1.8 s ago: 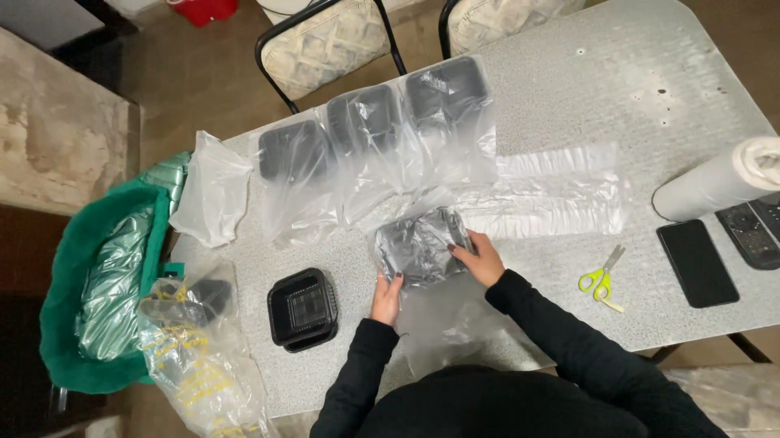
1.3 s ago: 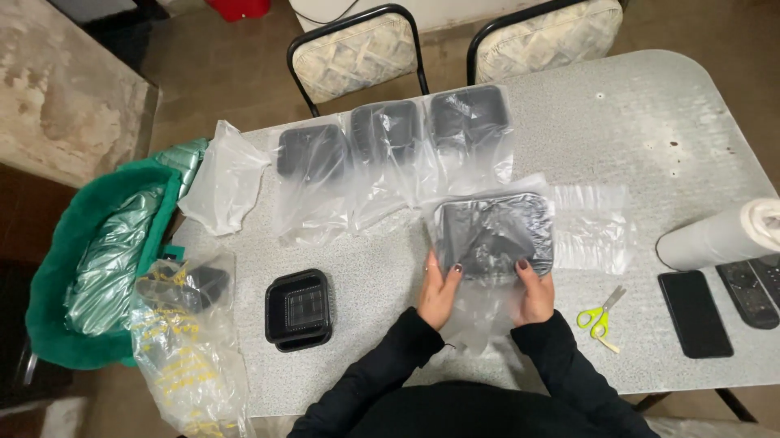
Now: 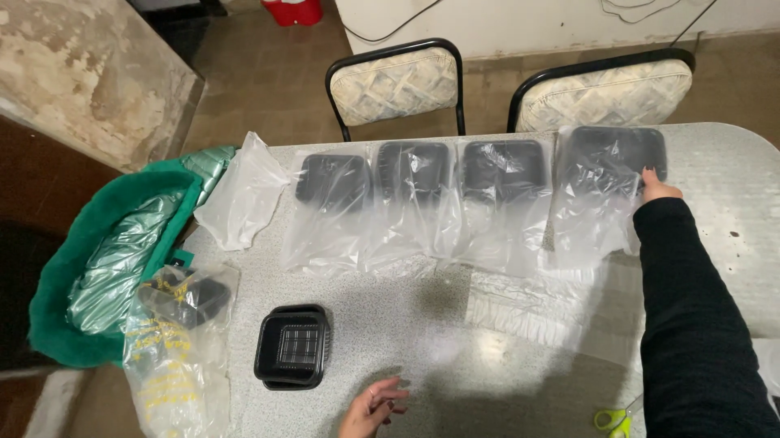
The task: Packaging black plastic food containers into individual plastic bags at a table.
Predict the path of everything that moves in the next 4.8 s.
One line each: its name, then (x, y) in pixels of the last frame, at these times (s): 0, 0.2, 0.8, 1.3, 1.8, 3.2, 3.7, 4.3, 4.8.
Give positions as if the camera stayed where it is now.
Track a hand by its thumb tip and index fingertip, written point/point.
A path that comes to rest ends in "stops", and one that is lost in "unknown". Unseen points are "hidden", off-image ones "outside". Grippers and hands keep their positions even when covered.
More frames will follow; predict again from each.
black containers in a clear plastic bag: (612, 170) (604, 174) (617, 212) stops
stack of black plastic containers: (294, 344) (294, 344) (294, 344) (243, 332) (236, 328) (467, 366) (482, 372) (459, 372) (435, 382)
stack of black plastic containers: (291, 381) (291, 381) (291, 381) (291, 381) (291, 381) (239, 337) (285, 333) (282, 385) (282, 385)
left hand: (388, 406)/(395, 380) (386, 408)/(393, 383) (331, 353)/(317, 342) (289, 352)/(277, 328) (276, 339)/(271, 332) (295, 340)/(281, 318) (314, 356)/(304, 344) (391, 376)/(385, 351) (429, 398)/(430, 376)
right hand: (644, 167)/(647, 185) (638, 169)/(674, 168) (477, 377)/(471, 372) (451, 402)/(448, 401) (446, 404)/(445, 406) (499, 375)/(475, 344) (519, 371)/(493, 353) (509, 381)/(483, 363) (456, 398)/(463, 347)

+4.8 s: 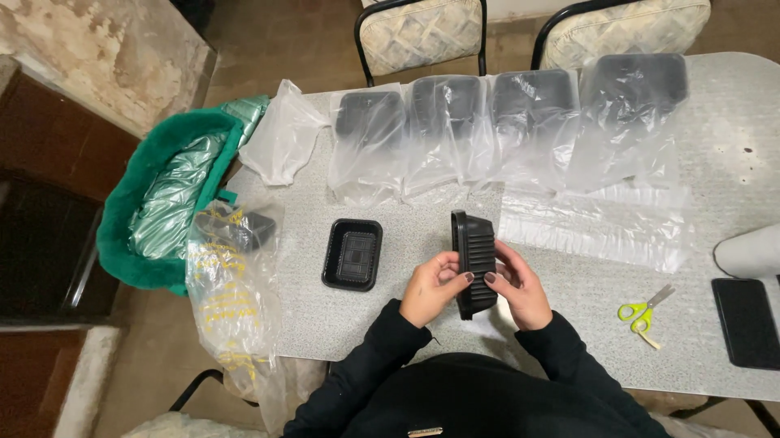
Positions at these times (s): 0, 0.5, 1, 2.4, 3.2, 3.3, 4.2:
stack of black plastic containers: (474, 263) (462, 233) (461, 226) (455, 225) (454, 231) (444, 233) (403, 242)
black plastic container: hidden hidden hidden hidden hidden (466, 223) (477, 258)
left hand: (469, 277)/(468, 262) (462, 259)/(460, 246) (462, 255)/(461, 240) (460, 256)/(458, 241) (455, 257)/(452, 242) (456, 257)/(452, 244) (395, 252)/(394, 242)
right hand: (491, 278)/(494, 241) (472, 278)/(478, 271) (471, 267)/(489, 256) (471, 263)/(486, 251) (471, 264)/(473, 231) (462, 270)/(476, 229) (509, 261)/(505, 255)

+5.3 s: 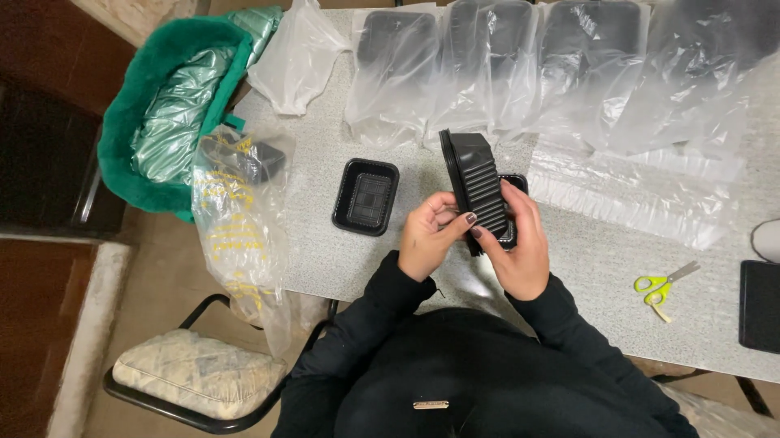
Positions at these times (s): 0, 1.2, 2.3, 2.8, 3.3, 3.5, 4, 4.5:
stack of black plastic containers: (475, 190) (468, 206) (452, 185) (472, 189) stops
left hand: (468, 216)/(469, 202) (459, 217)/(461, 206) (444, 207)/(445, 191) (468, 218)/(470, 201) stops
right hand: (477, 231)/(504, 185) (512, 217)/(526, 186) (510, 215)/(519, 185) (475, 230)/(497, 188) (479, 229)/(506, 186) (478, 231)/(506, 186) (478, 230)/(501, 191) (478, 231)/(502, 193)

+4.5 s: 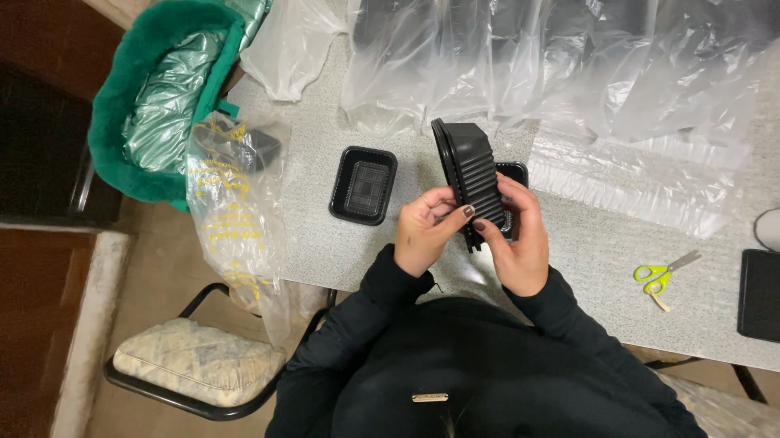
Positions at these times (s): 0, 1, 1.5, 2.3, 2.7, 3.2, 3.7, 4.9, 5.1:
stack of black plastic containers: (467, 180) (468, 161) (469, 159) (471, 168) (458, 182) (422, 189) (423, 189) (461, 177) (470, 170)
black plastic container: hidden hidden hidden hidden (496, 177) (498, 194) (496, 198) (510, 181) (510, 181)
left hand: (466, 211)/(467, 197) (467, 202)/(464, 192) (473, 205)/(465, 194) (472, 209)/(468, 191) (451, 197)/(449, 181) (414, 195)/(414, 183) (414, 195)/(414, 185) (463, 211)/(457, 202) (471, 218)/(466, 208)
right hand: (477, 223)/(502, 185) (482, 224)/(487, 215) (479, 223)/(485, 218) (481, 224)/(489, 220) (507, 213)/(509, 212) (538, 211)/(534, 212) (537, 216)/(532, 216) (459, 236)/(493, 179) (469, 232)/(503, 176)

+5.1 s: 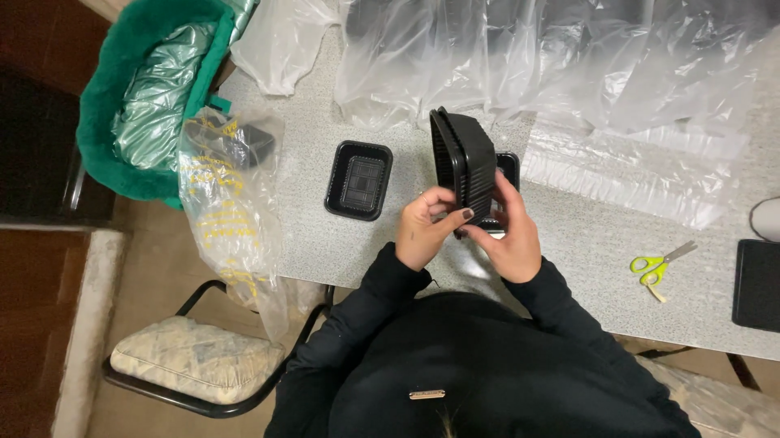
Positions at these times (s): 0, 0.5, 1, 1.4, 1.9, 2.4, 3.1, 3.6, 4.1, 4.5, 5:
stack of black plastic containers: (464, 165) (477, 170) (406, 171) (396, 168) (424, 175) (457, 174) (459, 181) (464, 187) (464, 189) (467, 179) (378, 166)
black plastic container: hidden hidden (514, 182) (491, 187) (494, 180) stops
left hand: (466, 213)/(462, 203) (471, 221)/(470, 209) (394, 185)/(393, 173) (386, 184)/(386, 171) (425, 192)/(426, 177) (455, 203)/(464, 187) (454, 206)/(466, 192) (462, 210)/(471, 198) (467, 217)/(473, 202) (474, 219)/(468, 208) (375, 188)/(372, 178)
right hand: (465, 228)/(498, 171) (474, 228)/(502, 177) (554, 185)/(555, 187) (524, 193)/(532, 204) (499, 196)/(512, 175) (462, 229)/(489, 170) (467, 227)/(494, 173) (466, 229)/(501, 172) (481, 222)/(503, 169) (481, 214)/(510, 166) (537, 171)/(542, 178)

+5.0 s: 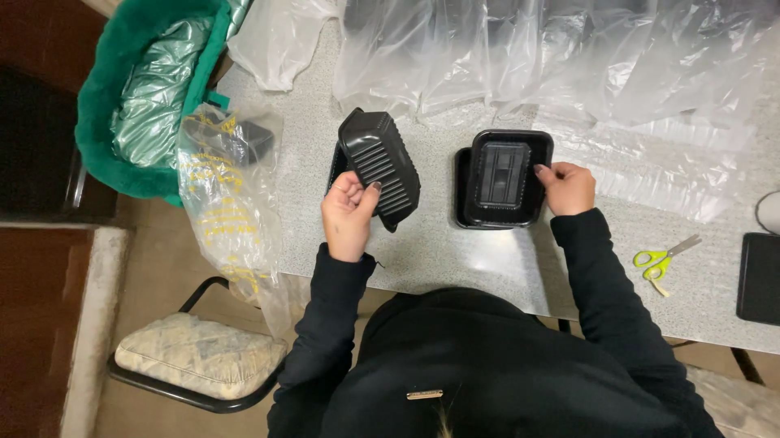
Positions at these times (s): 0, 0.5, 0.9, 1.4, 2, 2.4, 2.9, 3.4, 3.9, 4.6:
stack of black plastic containers: (379, 168) (394, 167) (480, 186) (507, 171) (484, 178) (489, 187) stops
stack of black plastic containers: (338, 165) (338, 165) (338, 165) (338, 165) (357, 167) (354, 169) (394, 176) (446, 195) (445, 201) (373, 343)
black plastic container: (507, 178) (486, 187) (476, 188) (461, 189) hidden hidden hidden hidden hidden hidden
left hand: (376, 186)/(372, 177) (393, 195)/(393, 183) (424, 204)/(440, 211) (412, 194)/(437, 178) (389, 202)/(371, 181) (380, 195)/(371, 186) (386, 193)/(387, 185) (451, 210)/(447, 193) (458, 217)/(449, 203) (463, 301)/(464, 247)
right hand: (539, 168)/(545, 175) (512, 178)/(532, 164) (559, 157)/(517, 168) (540, 164)/(541, 153) (510, 173)/(521, 156) (480, 215)/(472, 194) (468, 203)/(467, 181) (463, 228)/(479, 207) (468, 230)/(478, 220) (509, 260)/(552, 159)

